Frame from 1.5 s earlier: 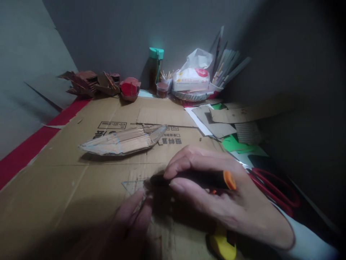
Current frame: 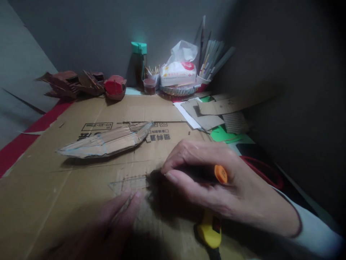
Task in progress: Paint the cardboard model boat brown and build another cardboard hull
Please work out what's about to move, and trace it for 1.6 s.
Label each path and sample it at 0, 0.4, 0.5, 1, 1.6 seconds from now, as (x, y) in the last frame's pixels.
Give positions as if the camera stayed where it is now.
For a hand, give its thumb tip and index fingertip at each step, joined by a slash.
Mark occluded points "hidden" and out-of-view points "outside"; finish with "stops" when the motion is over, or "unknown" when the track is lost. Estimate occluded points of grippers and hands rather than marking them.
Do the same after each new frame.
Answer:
black marker with orange end: (194, 174) (197, 163) (207, 152) hidden hidden
black and orange marker cap: hidden hidden (99, 226) (62, 256) (94, 208)
right hand: (168, 174)/(167, 182) (180, 161)/(179, 170) (191, 146)/(187, 157) unknown

